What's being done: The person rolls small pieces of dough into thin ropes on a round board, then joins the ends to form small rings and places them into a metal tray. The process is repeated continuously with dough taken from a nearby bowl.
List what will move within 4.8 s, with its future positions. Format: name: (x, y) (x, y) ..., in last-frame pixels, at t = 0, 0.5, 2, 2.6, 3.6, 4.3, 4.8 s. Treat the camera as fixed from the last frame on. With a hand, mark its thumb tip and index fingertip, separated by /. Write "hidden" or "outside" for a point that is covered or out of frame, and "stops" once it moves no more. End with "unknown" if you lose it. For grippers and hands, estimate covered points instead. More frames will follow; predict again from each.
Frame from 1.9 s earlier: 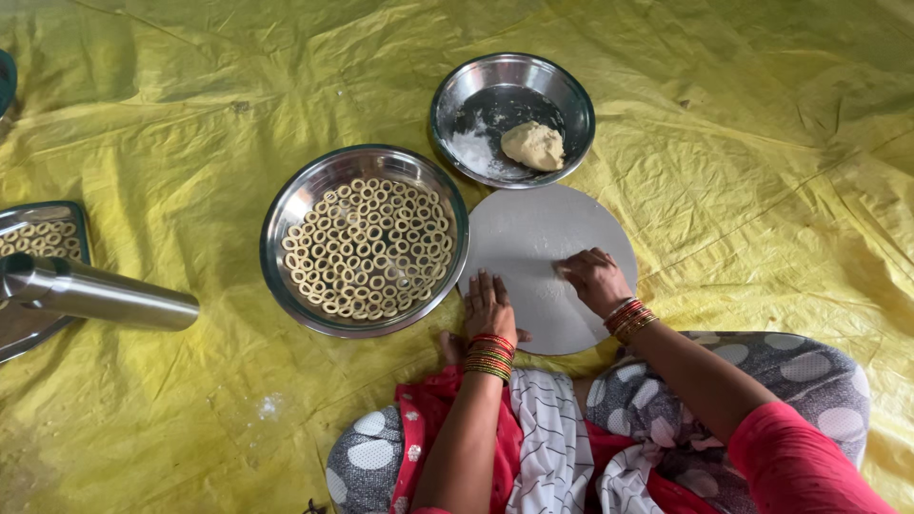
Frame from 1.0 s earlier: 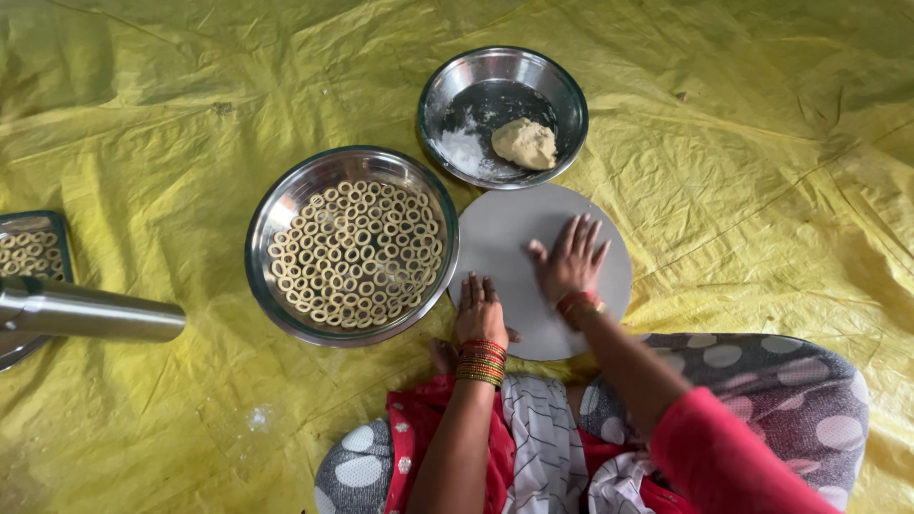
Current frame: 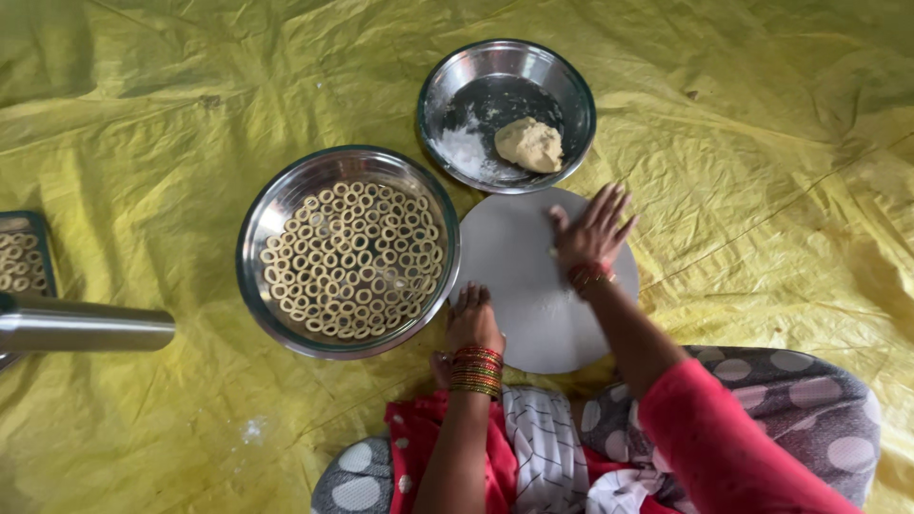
small dough piece / rope: hidden hidden (556, 260) (548, 257) (549, 314) (551, 307) (552, 301)
left hand: (494, 327)/(482, 288) (487, 320)/(481, 289) (483, 312)/(465, 254) (473, 305)/(456, 254) (470, 285)/(447, 252) (462, 284)/(435, 253) (463, 282)/(426, 252)
right hand: (554, 203)/(612, 182) (510, 268)/(555, 231) (559, 229)/(618, 203) (551, 224)/(607, 198) (494, 304)/(513, 259) (489, 248)/(530, 210) (478, 288)/(493, 243)

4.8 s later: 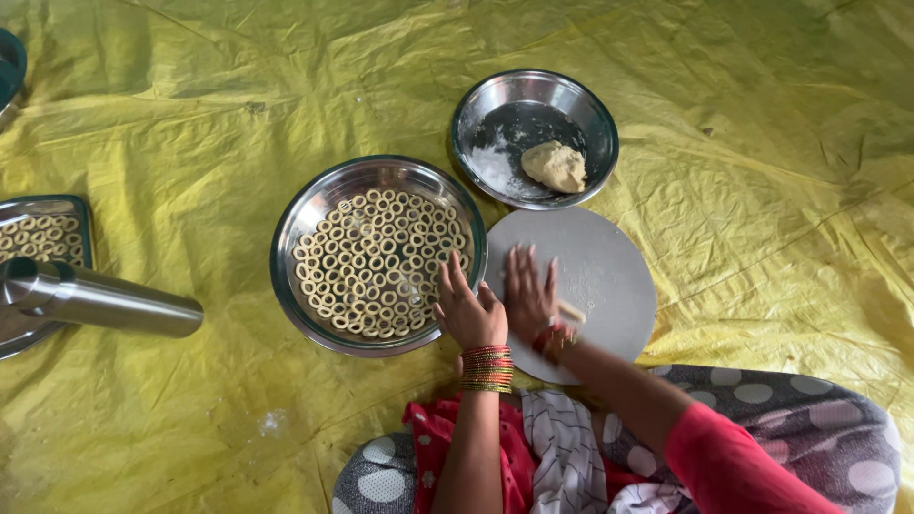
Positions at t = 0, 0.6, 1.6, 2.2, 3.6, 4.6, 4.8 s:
small dough piece / rope: (566, 308) (558, 310) (533, 336) (540, 329) (568, 265) (570, 305) (569, 271)
round steel tray of dough rings: (378, 256) (376, 263) (371, 236) (377, 227) stops
left hand: (483, 283)/(450, 252) (437, 288)/(374, 297) (436, 289)/(376, 300) (464, 285)/(438, 273) (455, 279)/(427, 270) stops
right hand: (494, 294)/(511, 250) (477, 297)/(506, 252) (476, 354)/(487, 306) (493, 355)/(507, 304) (486, 278)/(520, 231) (503, 352)/(531, 297) (498, 282)/(531, 238)

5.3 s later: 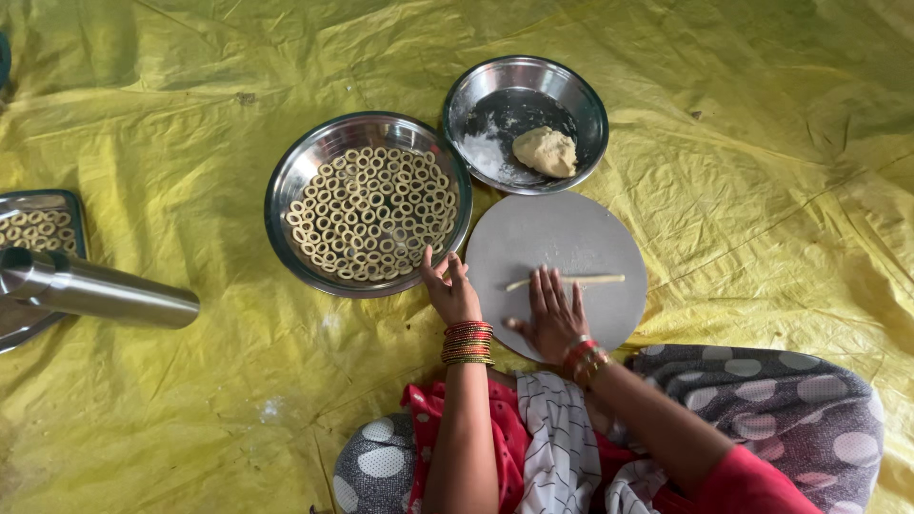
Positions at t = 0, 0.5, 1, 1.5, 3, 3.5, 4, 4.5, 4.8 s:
small dough piece / rope: (566, 280) (566, 274) (566, 287) (570, 291) (536, 298) (550, 279) (541, 286) stops
left hand: (451, 253)/(426, 247) (448, 256)/(422, 248) (448, 254)/(424, 248) (450, 256)/(425, 249) (520, 302)/(516, 296) (525, 303)/(517, 288) (531, 302)/(523, 288) (521, 304)/(518, 291) (513, 299)/(512, 289)
right hand: (506, 319)/(538, 270) (507, 309)/(542, 261) (483, 321)/(500, 269) (495, 352)/(512, 300) (554, 300)/(545, 292) (570, 288)/(567, 274) (550, 311)/(544, 281) (546, 313)/(540, 294) (546, 311)/(538, 300)

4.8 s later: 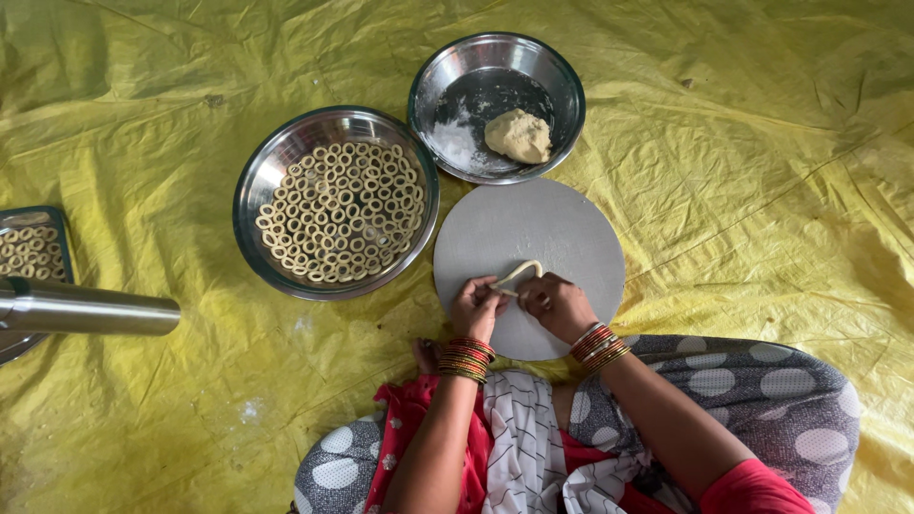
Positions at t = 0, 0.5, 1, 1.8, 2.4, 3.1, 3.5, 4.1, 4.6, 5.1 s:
small dough piece / rope: (523, 273) (516, 277) (517, 296) (523, 285) (501, 289) (524, 295) (538, 293) (535, 285) (524, 248) (541, 295)
left hand: (497, 289)/(496, 279) (504, 289)/(503, 279) (508, 287)/(495, 267) (493, 295)/(492, 286) (467, 283)/(471, 261) (408, 261)/(388, 239) (350, 306)/(327, 282) (377, 283)/(356, 263) (391, 279)/(373, 263) (394, 278)/(379, 263)
right hand: (527, 302)/(519, 290) (521, 296)/(524, 284) (537, 293)/(528, 282) (549, 284)/(551, 275) (489, 330)/(505, 266) (497, 348)/(520, 287) (459, 327)/(479, 273) (444, 299)/(478, 245) (437, 223)/(475, 172) (458, 317)/(479, 261)

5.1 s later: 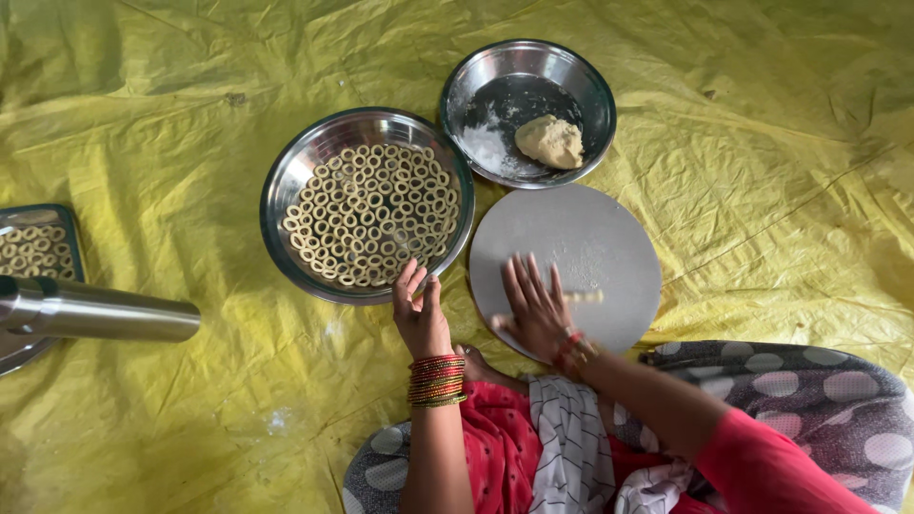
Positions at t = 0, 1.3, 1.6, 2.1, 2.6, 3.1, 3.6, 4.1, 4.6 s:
small dough piece / rope: (568, 298) (528, 272) (582, 312) (598, 314) (557, 252) (565, 273) (569, 282) (566, 256) (576, 274)
right hand: (490, 320)/(510, 263) (507, 243)/(528, 185) (610, 333)/(607, 272) (636, 289)/(632, 281) (582, 261)/(576, 247) (624, 230)/(641, 185) (564, 281)/(568, 220) (552, 212)/(575, 156) (571, 239)/(588, 187)

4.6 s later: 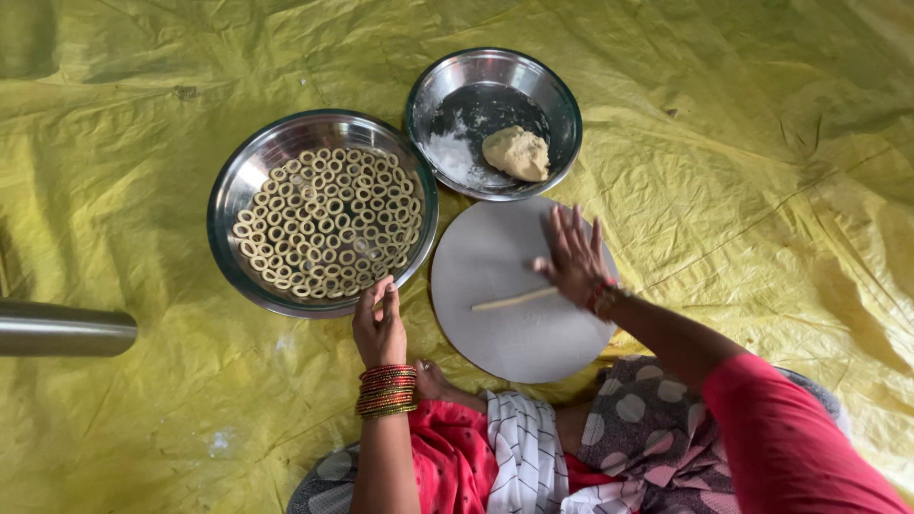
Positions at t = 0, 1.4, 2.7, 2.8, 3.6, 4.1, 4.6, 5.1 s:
small dough piece / rope: (533, 296) (528, 301) (522, 306) (520, 291) (527, 250) (525, 262) (527, 295) (531, 279)
right hand: (530, 261)/(549, 210) (518, 340)/(535, 282) (504, 345)/(534, 290) (504, 316)/(536, 267) (483, 258)/(523, 218) (487, 277)/(525, 239) (483, 336)/(517, 286) (456, 300)/(495, 255)

